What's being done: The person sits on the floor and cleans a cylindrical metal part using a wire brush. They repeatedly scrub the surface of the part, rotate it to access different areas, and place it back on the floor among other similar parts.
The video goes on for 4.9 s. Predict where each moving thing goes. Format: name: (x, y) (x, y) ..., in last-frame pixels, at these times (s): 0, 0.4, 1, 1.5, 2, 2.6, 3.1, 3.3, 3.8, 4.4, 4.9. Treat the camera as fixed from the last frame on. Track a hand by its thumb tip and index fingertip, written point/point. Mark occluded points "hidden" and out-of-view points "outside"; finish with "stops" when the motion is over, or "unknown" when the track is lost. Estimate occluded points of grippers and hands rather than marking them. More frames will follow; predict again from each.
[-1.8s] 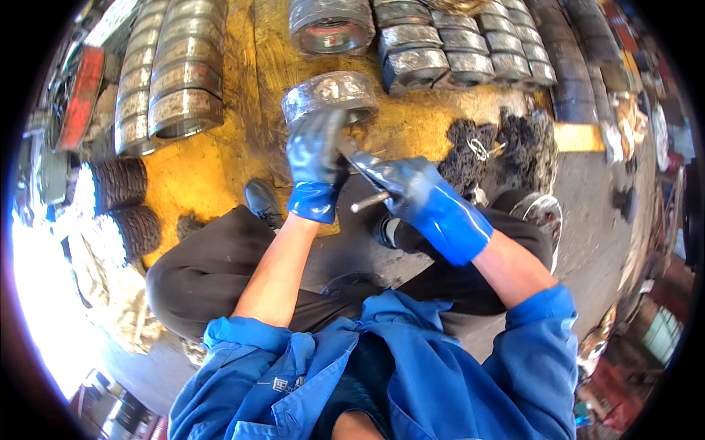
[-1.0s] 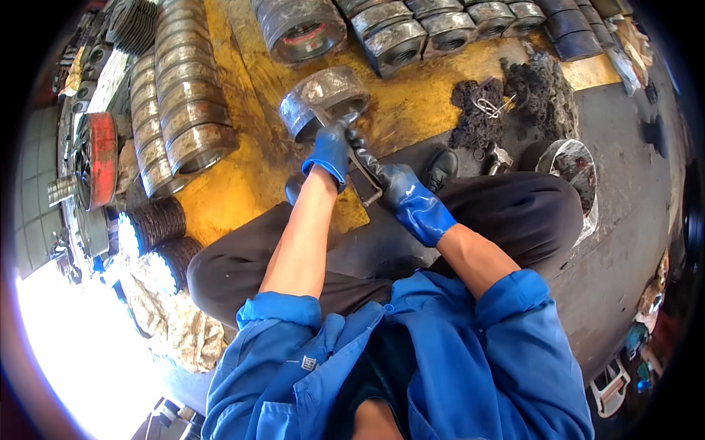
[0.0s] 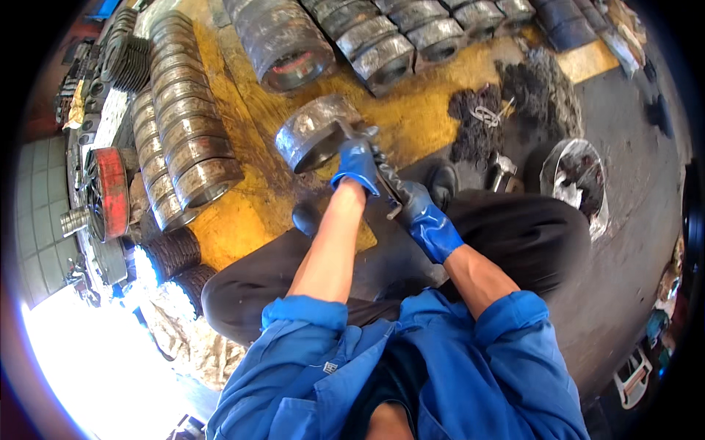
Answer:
flat metal scraper with bolt: (369, 156) (367, 170) (368, 168) (377, 159) (358, 176) (364, 167) (346, 184) (340, 182) (344, 162) stops
left hand: (366, 136)/(377, 133) (360, 137)/(371, 134) (362, 135)/(374, 137) (376, 125)/(379, 129) (351, 136)/(361, 136) (354, 131)/(363, 131) (326, 155)/(334, 158) (335, 158)/(336, 162) (340, 147)/(342, 148) (348, 152)/(356, 152) (331, 137)/(344, 139)
right hand: (392, 206)/(381, 175) (391, 205)/(377, 175) (383, 207)/(377, 177) (387, 199)/(375, 176) (383, 210)/(369, 180) (380, 202)/(368, 178) (368, 211)/(366, 209) (369, 217)/(360, 210) (376, 214)/(366, 195) (389, 217)/(378, 195) (389, 195)/(380, 179)

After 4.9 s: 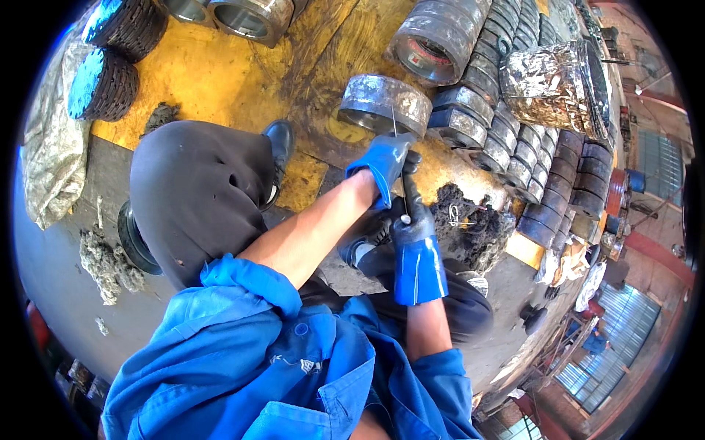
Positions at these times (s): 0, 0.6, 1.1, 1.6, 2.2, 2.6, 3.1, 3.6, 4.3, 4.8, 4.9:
flat metal scraper with bolt: (400, 159) (427, 148) (443, 123) (410, 124) (399, 173) (428, 156) (431, 133) (423, 134) (419, 123) (431, 140) (432, 146)
left hand: (415, 137)/(415, 146) (359, 118)/(362, 121) (390, 227)/(387, 220) (361, 281)/(360, 273) (353, 262)/(353, 252) (357, 211)/(354, 207) (373, 127)/(370, 107) (366, 133)/(361, 104) (378, 136)/(365, 101) (435, 145)/(445, 130) (438, 154)/(445, 145)
right hand: (394, 210)/(400, 195) (452, 177)/(421, 130) (425, 160)/(439, 137) (396, 158)/(406, 139) (377, 205)/(396, 189) (427, 195)/(432, 168) (443, 152)/(425, 113) (444, 155)/(419, 115) (444, 150)/(419, 110) (444, 154)/(428, 140) (446, 160)/(431, 147)

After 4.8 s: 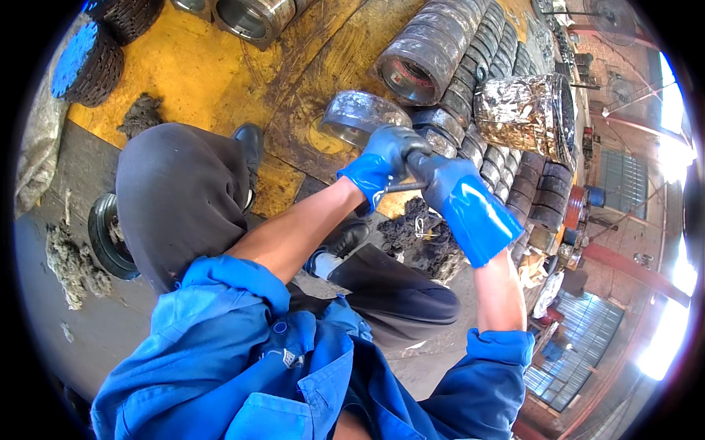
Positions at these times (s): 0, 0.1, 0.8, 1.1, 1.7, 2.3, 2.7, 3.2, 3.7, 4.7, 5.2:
flat metal scraper with bolt: (415, 161) (415, 166) (406, 156) (400, 144) (452, 175) (440, 171) (430, 170) (423, 156) (407, 148) (403, 143) (386, 134)
left hand: (416, 165)/(428, 153) (419, 173)/(426, 166) (411, 151)/(407, 151) (404, 140)/(403, 140) (438, 161)/(443, 153) (435, 165)/(433, 165) (426, 164)/(422, 163) (409, 142)/(422, 133) (346, 126)/(357, 130) (356, 127)/(364, 130) (361, 130)/(370, 130)
right hand: (427, 175)/(414, 161) (429, 180)/(416, 167) (421, 164)/(416, 156) (420, 159)/(397, 140) (456, 164)/(439, 172) (451, 183)/(448, 165) (438, 184)/(431, 169) (443, 192)/(433, 167) (434, 181)/(422, 158) (432, 162)/(424, 152) (409, 150)/(404, 142)

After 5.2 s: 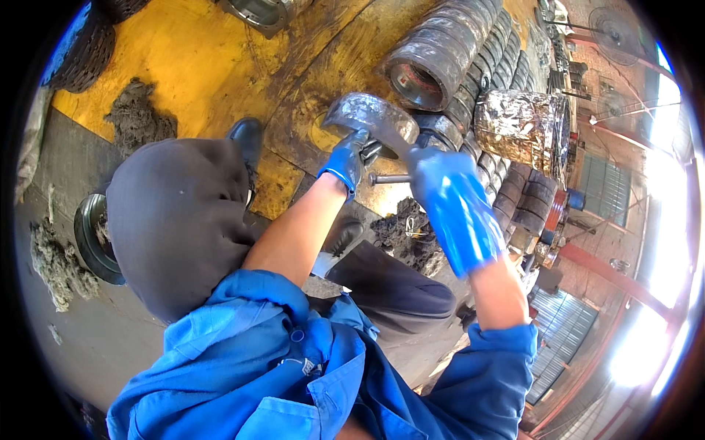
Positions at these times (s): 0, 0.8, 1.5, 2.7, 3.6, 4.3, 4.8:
flat metal scraper with bolt: (401, 146) (381, 129) (380, 135) (327, 122) hidden hidden hidden
left hand: (363, 129)/(372, 130) (368, 131)/(375, 129) (389, 130)/(410, 134) (308, 110)/(314, 112) unknown
right hand: (423, 164)/(418, 155) (391, 142)/(386, 120) (387, 146)/(383, 138) (337, 134)/(337, 131) unknown

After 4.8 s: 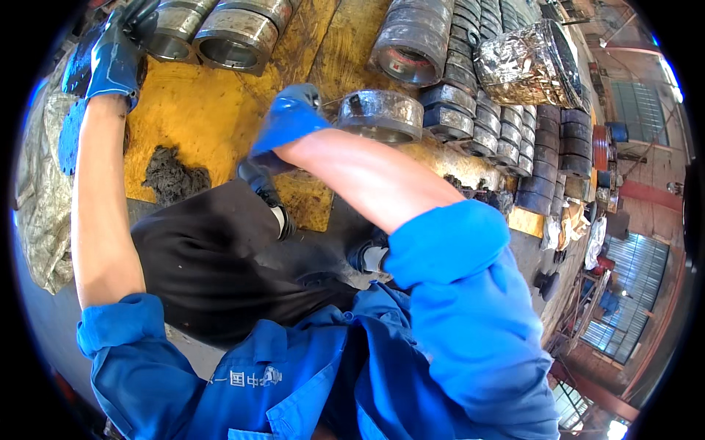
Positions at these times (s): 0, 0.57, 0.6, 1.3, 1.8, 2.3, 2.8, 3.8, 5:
flat metal scraper with bolt: hidden hidden hidden hidden hidden (359, 111) (369, 113) (447, 144) (441, 136)
left hand: (129, 7)/outside (140, 25)/(142, 7) (139, 26)/(141, 7) (160, 15)/outside outside outside outside (360, 125)/(379, 81) (368, 125)/(378, 86)

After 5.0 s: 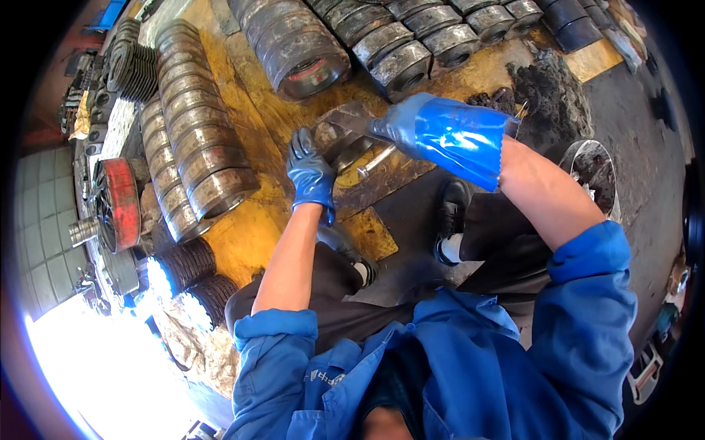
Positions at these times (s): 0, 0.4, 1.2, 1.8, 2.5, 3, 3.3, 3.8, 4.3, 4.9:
wide steel ring: (342, 135) (341, 133) (339, 130) (340, 133) (344, 132) (348, 132) (345, 134) (340, 134) (335, 129) (332, 124)
flat metal scraper with bolt: (361, 124) (370, 119) (383, 119) (386, 124) (396, 115) (392, 102) (371, 111) (392, 135) (384, 128) (397, 144)
left hand: (337, 155)/(303, 129) (334, 156)/(300, 129) (334, 150)/(299, 124) (336, 150)/(299, 123) (340, 156)/(302, 127) (336, 156)/(305, 126) (330, 159)/(302, 127) (322, 156)/(293, 126) (311, 143)/(287, 113) (304, 125)/(286, 101)
right hand: (400, 138)/(397, 133) (405, 142)/(403, 137) (424, 126)/(403, 118) (419, 139)/(394, 127) (430, 124)/(419, 125) (426, 110)/(422, 101) (389, 132)/(380, 123) (394, 137)/(390, 136) (391, 140)/(387, 145) (404, 140)/(401, 146)

